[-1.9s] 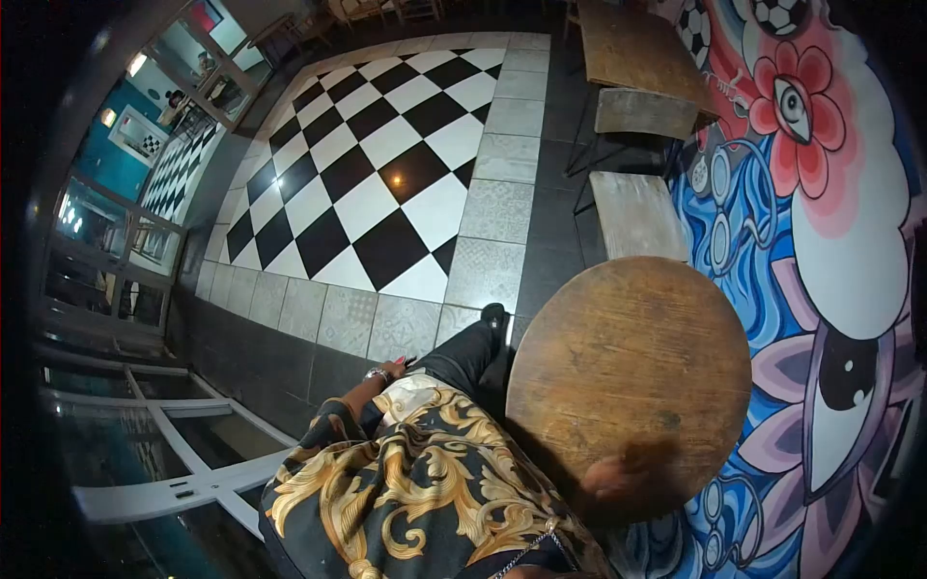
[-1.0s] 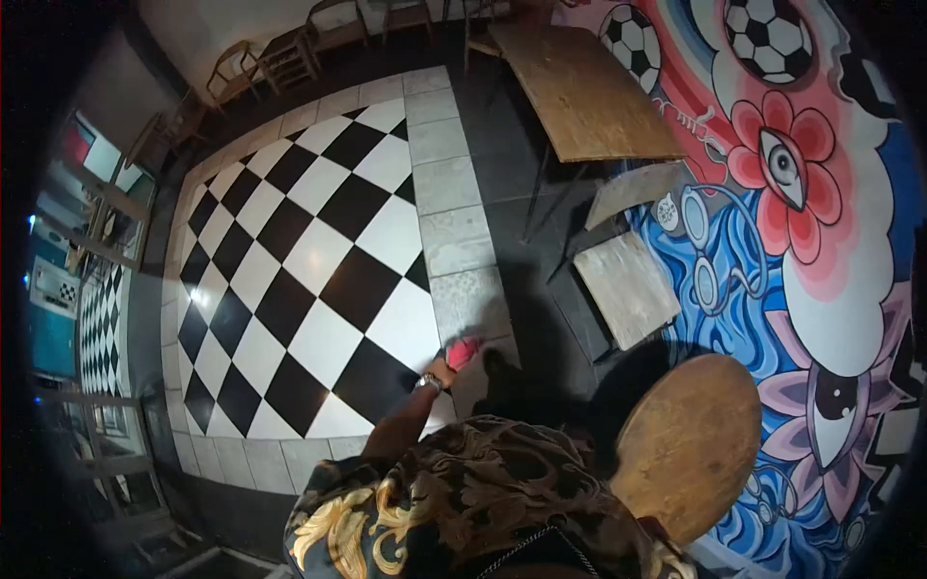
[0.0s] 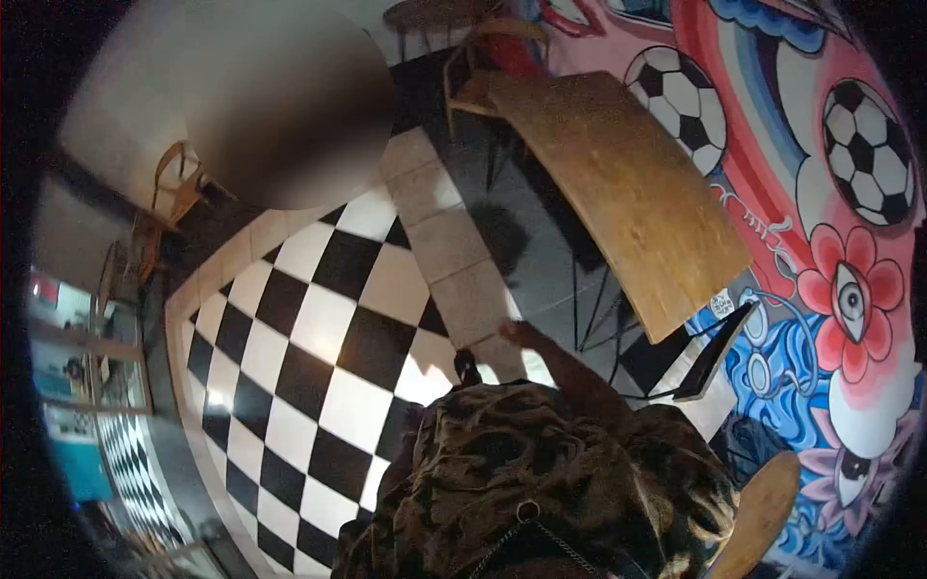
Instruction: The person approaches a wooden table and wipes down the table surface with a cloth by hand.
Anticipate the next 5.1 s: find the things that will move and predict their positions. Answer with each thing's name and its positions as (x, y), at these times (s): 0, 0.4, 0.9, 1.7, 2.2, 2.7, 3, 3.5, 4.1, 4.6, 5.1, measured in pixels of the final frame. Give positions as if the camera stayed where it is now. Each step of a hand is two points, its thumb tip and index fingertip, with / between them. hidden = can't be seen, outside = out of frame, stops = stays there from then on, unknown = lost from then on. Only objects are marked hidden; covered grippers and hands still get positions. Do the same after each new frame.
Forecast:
red cloth with white trim: (437, 408) (401, 266) (398, 204) (567, 24) (570, 110) stops
wooden chair with curved armrests: (482, 80) (482, 80) (482, 80) (482, 80) (482, 80) (533, 45) (504, 60) (458, 88) (463, 99) stops
left hand: (424, 406)/(424, 402) (400, 253)/(407, 254) (399, 179)/(395, 180) (546, 38)/(548, 33) (481, 89)/(489, 91) (538, 84)/(548, 91) (560, 82)/(568, 90) (548, 68)/(555, 76) (548, 69)/(554, 78) (548, 72)/(550, 81) (546, 78)/(544, 88)
right hand: (498, 335)/(499, 331) (569, 364)/(570, 365) (513, 211)/(515, 221) (448, 184)/(450, 192) (460, 178)/(459, 183) (456, 168)/(452, 173) (458, 121)/(457, 125) (439, 95)/(440, 97) (458, 98)/(460, 103) (464, 103)/(463, 107) (458, 107)/(463, 104)

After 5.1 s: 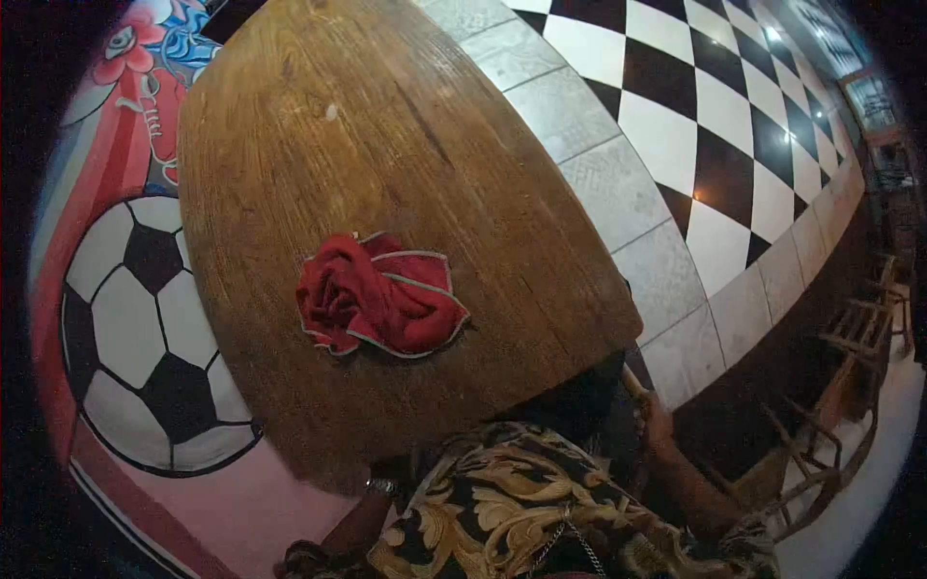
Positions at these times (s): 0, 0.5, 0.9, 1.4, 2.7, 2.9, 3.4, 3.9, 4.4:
red cloth with white trim: (380, 295) (380, 295) (334, 299) (367, 305) (371, 321) (313, 350) (399, 32) (289, 367) (380, 55)
left hand: (443, 458)/(449, 435) (450, 465)/(460, 444) (484, 446)/(498, 428) (495, 439)/(510, 427) (492, 447)/(510, 437) (491, 448)/(509, 438) (501, 443)/(521, 435) (497, 443)/(518, 423) (509, 435)/(530, 413)
right hand: (647, 391)/(634, 405) (623, 334)/(646, 343) (348, 343)/(316, 282) (360, 364)/(315, 313) (368, 387)/(338, 359) (325, 396)/(294, 391) (367, 81)/(372, 62) (294, 417)/(263, 411) (364, 102)/(371, 64)

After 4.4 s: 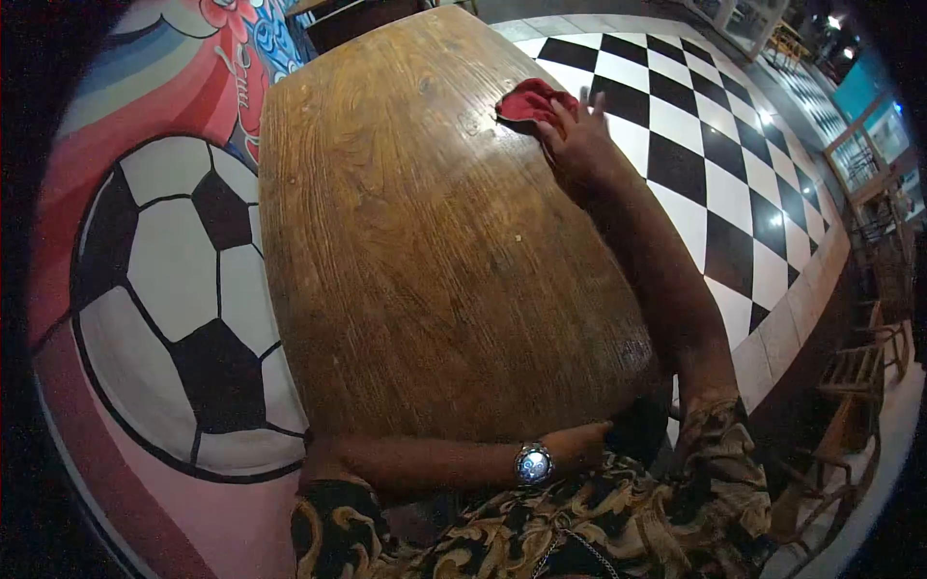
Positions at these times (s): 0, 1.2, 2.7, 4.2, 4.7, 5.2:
red cloth with white trim: (533, 104) (398, 229) (494, 246) (636, 295) (778, 395) (815, 483)
left hand: (590, 462)/(611, 438) (599, 458)/(611, 454) (370, 272)/(338, 260) (637, 324)/(635, 267) (807, 477)/(810, 377) (667, 363)/(656, 297)
right hand: (534, 134)/(541, 107) (417, 286)/(421, 213) (558, 164)/(561, 157) (607, 152)/(615, 170) (600, 170)/(617, 168) (604, 174)/(620, 166)

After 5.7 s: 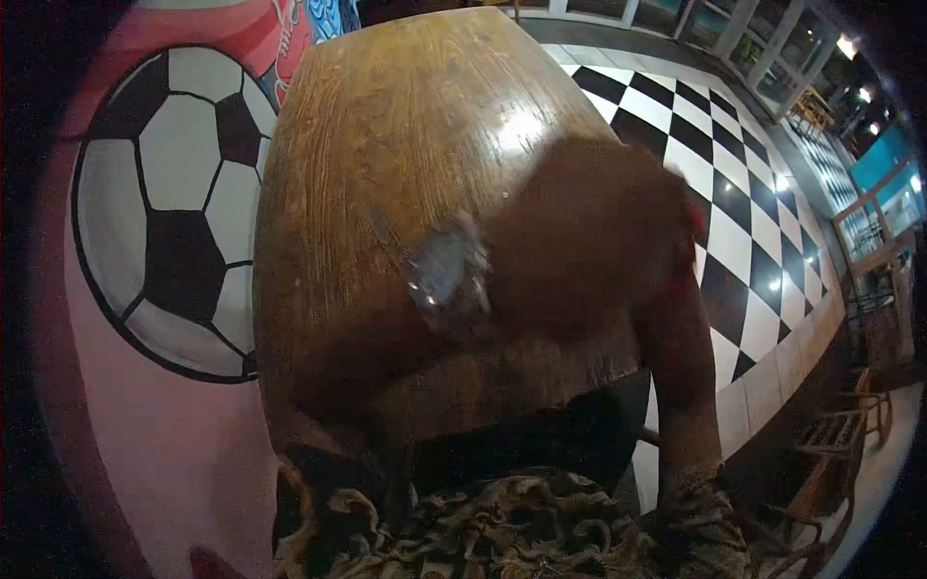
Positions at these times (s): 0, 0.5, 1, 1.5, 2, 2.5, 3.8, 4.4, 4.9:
red cloth with white trim: (697, 224) (568, 183) (404, 117) (499, 146) (487, 165) (517, 169) (597, 304) (601, 301) (459, 165)
left hand: (663, 218)/(643, 187) (578, 178)/(570, 167) (408, 120)/(414, 109) (501, 164)/(506, 150) (453, 150)/(461, 131) (530, 176)/(529, 156) (622, 306)/(586, 211) (626, 383)/(618, 295) (477, 156)/(425, 108)
right hand: (595, 153)/(613, 150) (600, 154)/(618, 149) (616, 168)/(614, 151) (611, 156)/(617, 155) (613, 158)/(611, 165) (615, 161)/(617, 157) (607, 151)/(611, 159) stops

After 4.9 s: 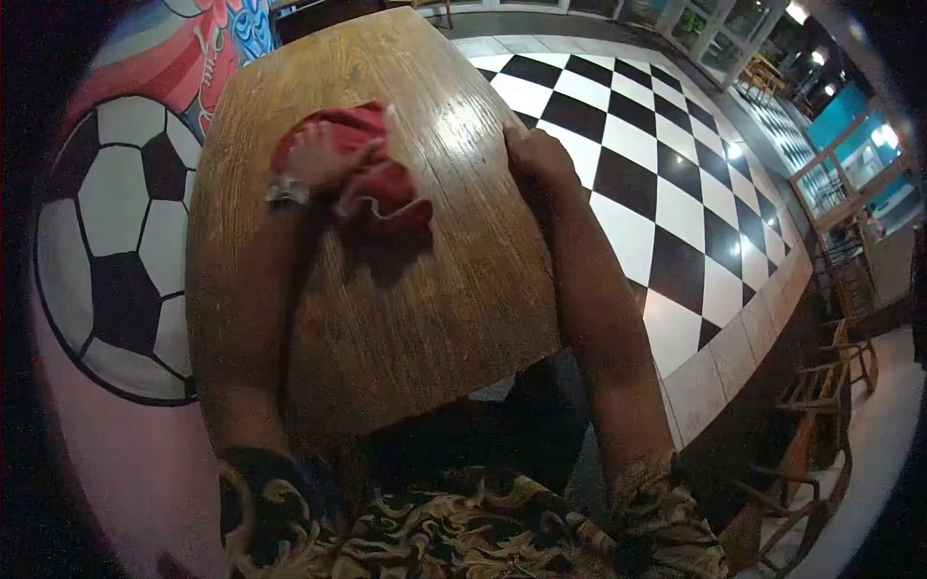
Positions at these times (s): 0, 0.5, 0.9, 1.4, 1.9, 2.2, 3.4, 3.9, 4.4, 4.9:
red cloth with white trim: (362, 171) (369, 216) (494, 279) (291, 179) (425, 236) (504, 289) (460, 239) (362, 184) (492, 298) (337, 192)
left hand: (376, 159)/(327, 120) (393, 183)/(340, 139) (529, 308)/(512, 215) (280, 158)/(242, 144) (455, 220)/(411, 158) (532, 355)/(537, 259) (493, 268)/(474, 182) (388, 177)/(349, 132) (510, 314)/(521, 222) (332, 177)/(339, 139)

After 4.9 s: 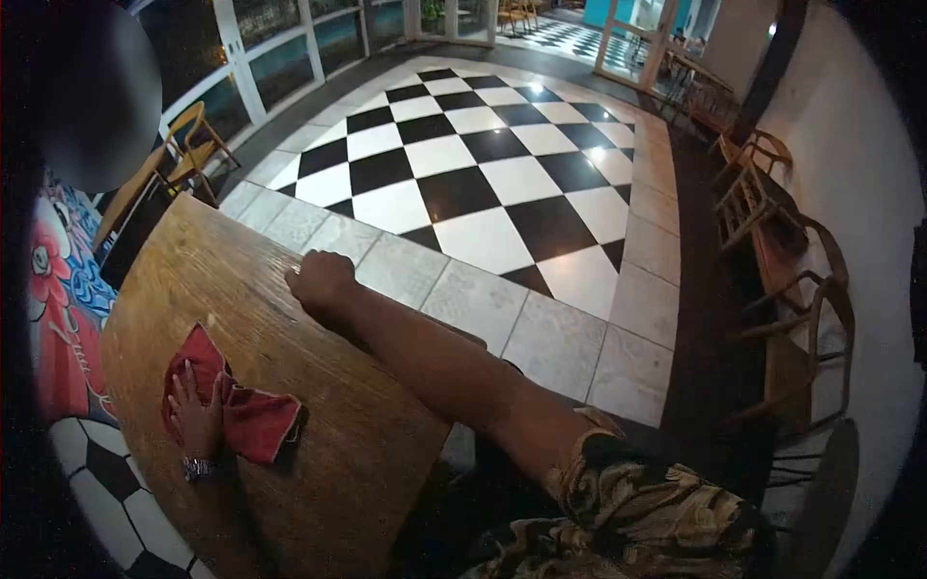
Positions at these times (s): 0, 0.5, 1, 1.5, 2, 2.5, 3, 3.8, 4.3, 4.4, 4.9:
red cloth with white trim: (229, 405) (347, 427) (288, 410) (274, 396) (301, 411) (306, 405) (226, 400) (264, 406) (210, 417) (221, 421) (265, 430)
left hand: (217, 397)/(199, 364) (367, 427)/(324, 353) (294, 394)/(248, 346) (283, 389)/(238, 341) (325, 413)/(258, 352) (311, 393)/(252, 346) (222, 397)/(183, 380) (268, 380)/(212, 340) (211, 407)/(162, 383) (225, 411)/(172, 378) (279, 414)/(213, 361)

